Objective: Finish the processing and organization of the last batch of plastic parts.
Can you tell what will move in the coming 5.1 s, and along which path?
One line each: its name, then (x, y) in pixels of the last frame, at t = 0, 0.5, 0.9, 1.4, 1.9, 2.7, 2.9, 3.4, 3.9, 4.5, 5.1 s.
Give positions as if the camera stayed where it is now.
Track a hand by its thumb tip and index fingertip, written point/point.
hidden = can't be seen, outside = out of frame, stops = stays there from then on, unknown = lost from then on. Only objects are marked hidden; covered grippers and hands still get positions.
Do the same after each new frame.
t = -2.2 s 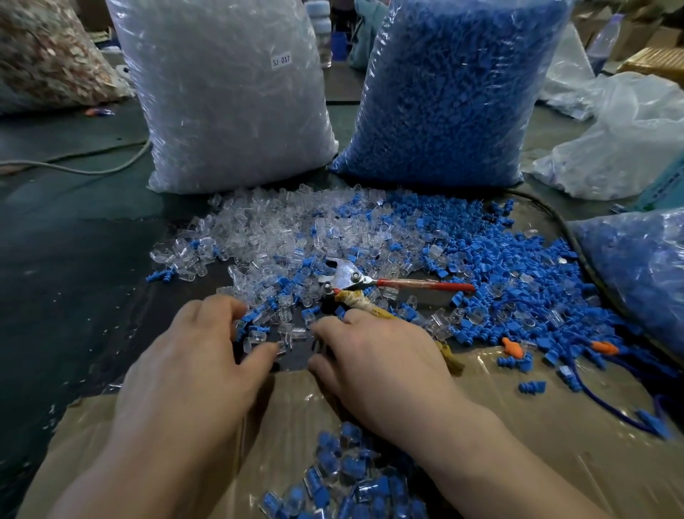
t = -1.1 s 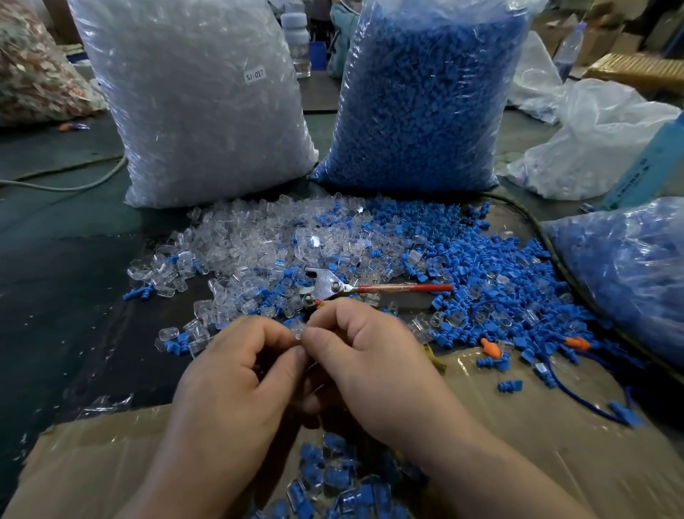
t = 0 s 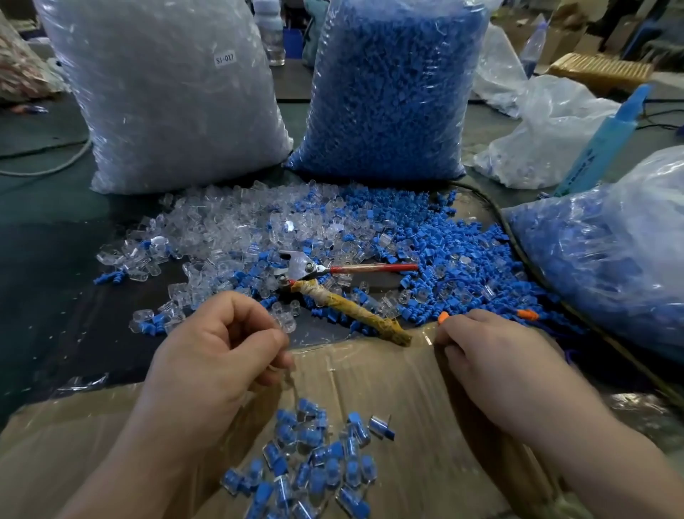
cutting pliers with red and yellow-taped handles: (333, 287) (333, 287) (333, 287) (333, 287) (333, 287) (326, 280) (327, 276) (303, 296) (305, 298) (304, 303) (330, 285)
clear plastic cap: (286, 339) (283, 331) (281, 317) (281, 315) (282, 319) (275, 322) (267, 315) (238, 299) (238, 300) (239, 301) (270, 335)
blue plastic insert: hidden hidden (320, 303) hidden hidden (272, 311) (263, 304) (232, 290) (237, 290) (233, 292) (271, 326)
left hand: (279, 336)/(282, 327) (269, 333)/(278, 332) (268, 319)/(275, 322) (275, 317)/(279, 300) (284, 322)/(289, 308) (269, 324)/(270, 313) (261, 320)/(262, 306) (236, 298)/(233, 284) (233, 304)/(236, 288) (238, 302)/(237, 288) (263, 332)/(271, 328)
right hand: (443, 334)/(432, 337) (433, 342)/(427, 350) (314, 281)/(313, 277) (284, 304)/(278, 299) (290, 326)/(275, 327) (326, 313)/(340, 251) (335, 297)/(338, 258) (323, 330)/(306, 270) (326, 336)/(305, 274) (319, 338)/(310, 296) (328, 311)/(352, 266)

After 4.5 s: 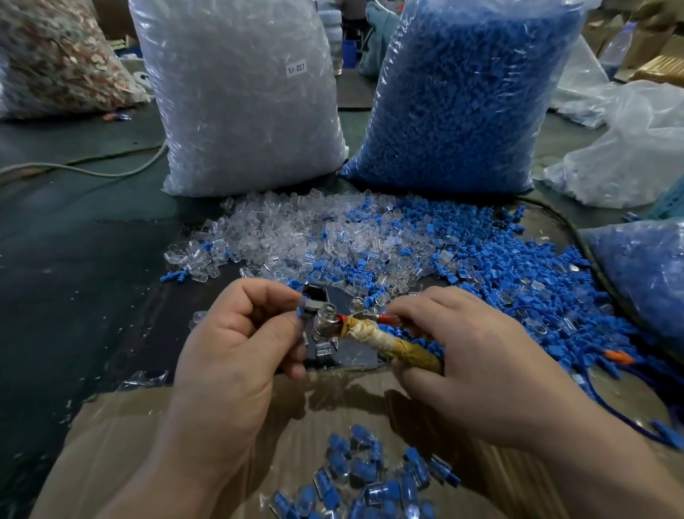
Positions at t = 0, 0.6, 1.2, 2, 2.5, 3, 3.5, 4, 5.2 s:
cutting pliers with red and yellow-taped handles: (374, 331) (397, 309) (408, 304) (408, 304) (408, 304) (408, 304) (408, 304) (408, 304) (398, 309)
clear plastic cap: (302, 320) (329, 356) (352, 350) hidden hidden hidden hidden hidden hidden
blue plastic insert: (300, 311) (332, 349) (354, 346) hidden hidden hidden hidden hidden hidden
clear plastic cap: hidden hidden hidden hidden hidden (330, 332) (337, 340) (348, 349) (327, 339)
blue plastic insert: hidden hidden hidden hidden hidden (366, 321) (354, 328) (350, 343) (323, 328)
left hand: (300, 320)/(303, 306) (321, 352)/(331, 350) (341, 335)/(356, 334) (376, 446)/(372, 425) (322, 348)/(318, 310) (326, 334)/(330, 325) (341, 355)/(338, 317) (349, 347)/(342, 327) (317, 343)/(321, 330)
right hand: (383, 367)/(374, 319) (389, 336)/(414, 288) (367, 339)/(366, 350) (343, 368)/(358, 332) (363, 344)/(369, 350) (371, 327)/(363, 331) (360, 334)/(345, 324) (359, 344)/(345, 332) (389, 334)/(410, 279)

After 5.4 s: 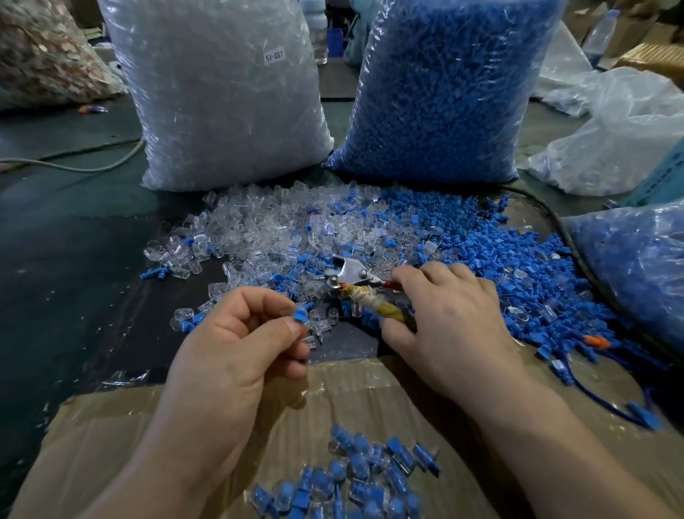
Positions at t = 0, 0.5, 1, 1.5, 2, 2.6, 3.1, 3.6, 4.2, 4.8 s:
cutting pliers with red and yellow-taped handles: (379, 293) (355, 322) (357, 323) (376, 300) (382, 296) stops
clear plastic cap: (303, 325) (285, 316) (288, 313) (304, 341) (327, 342) (340, 362) (338, 471) stops
blue plastic insert: (301, 315) (282, 307) (284, 304) (305, 332) (331, 338) (352, 365) (339, 459) stops
clear plastic cap: hidden hidden hidden hidden hidden hidden hidden hidden (313, 334) (309, 349)
blue plastic insert: hidden hidden hidden hidden hidden hidden hidden hidden (283, 326) (300, 340)
left hand: (294, 331)/(295, 313) (279, 320)/(285, 304) (292, 314)/(285, 303) (292, 337)/(307, 326) (325, 340)/(337, 328) (344, 370)/(344, 355) (330, 363)/(333, 356) (314, 359)/(335, 335) (278, 335)/(276, 310) (303, 339)/(313, 322)
right hand: (379, 313)/(387, 272) (365, 348)/(351, 300) (363, 353)/(351, 308) (368, 324)/(385, 282) (332, 337)/(337, 346) (354, 353)/(374, 389) (336, 378)/(350, 376) (314, 343)/(327, 331) (334, 334)/(325, 332) (310, 353)/(298, 348)

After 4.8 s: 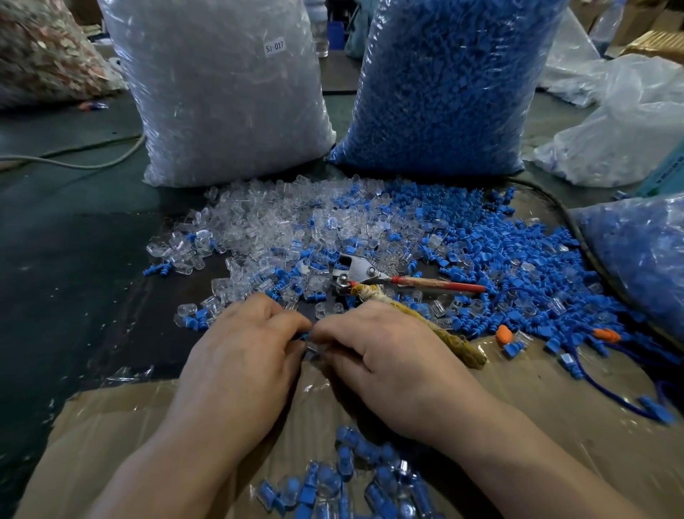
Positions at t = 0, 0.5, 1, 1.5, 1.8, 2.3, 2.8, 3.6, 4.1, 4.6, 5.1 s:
cutting pliers with red and yellow-taped handles: (388, 292) (388, 292) (388, 292) (388, 292) (388, 292) (388, 292) (388, 292) (375, 276) (356, 315) (384, 293) (383, 287)
clear plastic cap: (313, 345) (332, 318) (335, 333) (334, 335) (334, 336) (322, 325) (326, 334) (290, 308) (288, 309) (289, 317) (331, 340)
blue plastic insert: (303, 336) (320, 318) (331, 321) (333, 316) (333, 315) (324, 330) (311, 317) (291, 297) (285, 299) (293, 309) (334, 332)
left hand: (307, 334)/(317, 317) (316, 322)/(322, 306) (328, 322)/(331, 312) (333, 328)/(338, 301) (340, 340)/(347, 298) (308, 324)/(323, 310) (326, 339)/(325, 319) (289, 312)/(283, 291) (281, 311)/(283, 294) (282, 319)/(291, 305) (328, 334)/(334, 315)
right hand: (314, 349)/(302, 343) (338, 315)/(330, 304) (337, 327)/(317, 313) (335, 332)/(321, 312) (338, 314)/(331, 312) (327, 333)/(320, 332) (336, 338)/(323, 328) (390, 316)/(379, 262) (373, 349)/(355, 292) (384, 321)/(392, 271) (339, 330)/(345, 326)

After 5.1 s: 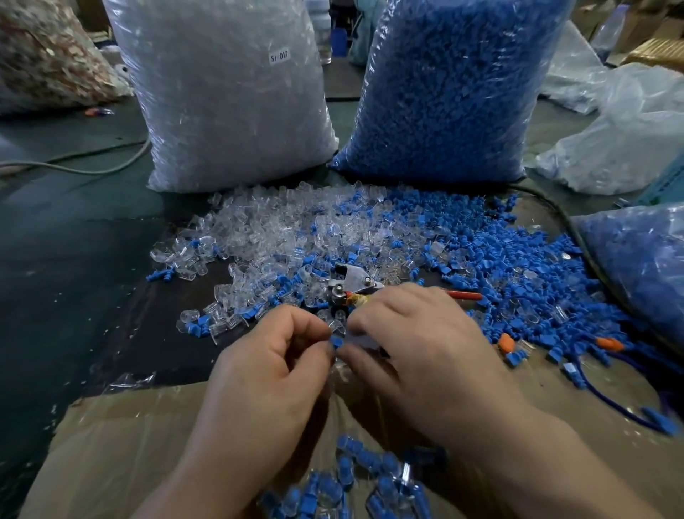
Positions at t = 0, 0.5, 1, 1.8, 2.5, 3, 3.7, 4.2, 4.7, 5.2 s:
clear plastic cap: (332, 349) (339, 337) (335, 376) (329, 435) stops
blue plastic insert: (336, 341) hidden hidden (329, 422) stops
clear plastic cap: hidden hidden hidden hidden (346, 314) (352, 313) (350, 331) (334, 341) (330, 327) (332, 342)
blue plastic insert: hidden hidden hidden hidden (328, 329) (337, 325) (343, 328) (337, 331) (324, 319) (333, 334)
left hand: (329, 343)/(335, 324) (343, 320)/(333, 343) (369, 434)/(372, 409) (294, 344)/(295, 344) (330, 332)/(314, 330) (322, 333)/(327, 323) (340, 331)/(338, 327) (325, 330)/(334, 332) (349, 327)/(329, 322) (326, 356)/(332, 324)
right hand: (340, 339)/(346, 335) (341, 340)/(356, 361) (337, 361)/(347, 340) (322, 363)/(325, 357) (345, 317)/(331, 310) (343, 326)/(341, 321) (345, 336)/(317, 337) (340, 336)/(328, 321) (331, 339)/(328, 334) (335, 346)/(324, 334)

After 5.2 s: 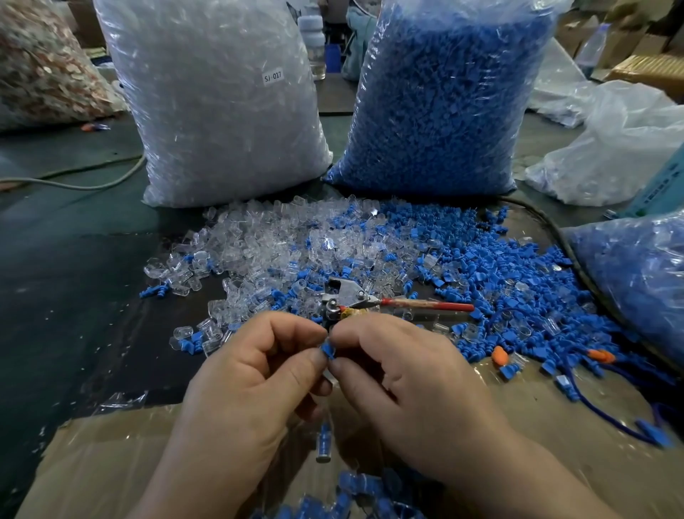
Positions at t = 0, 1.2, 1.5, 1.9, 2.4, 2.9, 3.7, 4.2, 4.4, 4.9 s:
cutting pliers with red and yellow-taped handles: (376, 307) (353, 334) (356, 338) (359, 338) (371, 331) (379, 333) stops
clear plastic cap: (326, 356) (283, 324) (287, 324) (273, 323) (324, 365) (324, 365) (354, 449) stops
blue plastic insert: (327, 348) (282, 314) (284, 314) (271, 313) (326, 357) (326, 358) (360, 441) stops
bunch of loose clear and blue plastic parts: hidden hidden hidden hidden (206, 341) (206, 341) (206, 341) (226, 335) (264, 342) (328, 362)
left hand: (321, 370)/(327, 338) (270, 328)/(275, 319) (291, 332)/(280, 314) (263, 321)/(261, 311) (322, 352)/(325, 330) (314, 355)/(333, 358) (360, 457)/(366, 430) (270, 348)/(199, 302) (282, 354)/(241, 307) (314, 371)/(322, 355)
right hand: (329, 360)/(318, 349) (371, 372)/(350, 312) (360, 375)/(341, 317) (363, 371)/(355, 326) (335, 351)/(354, 320) (341, 355)/(350, 367) (409, 336)/(439, 338) (390, 328)/(425, 326) (395, 336)/(415, 331) (400, 331)/(390, 340)

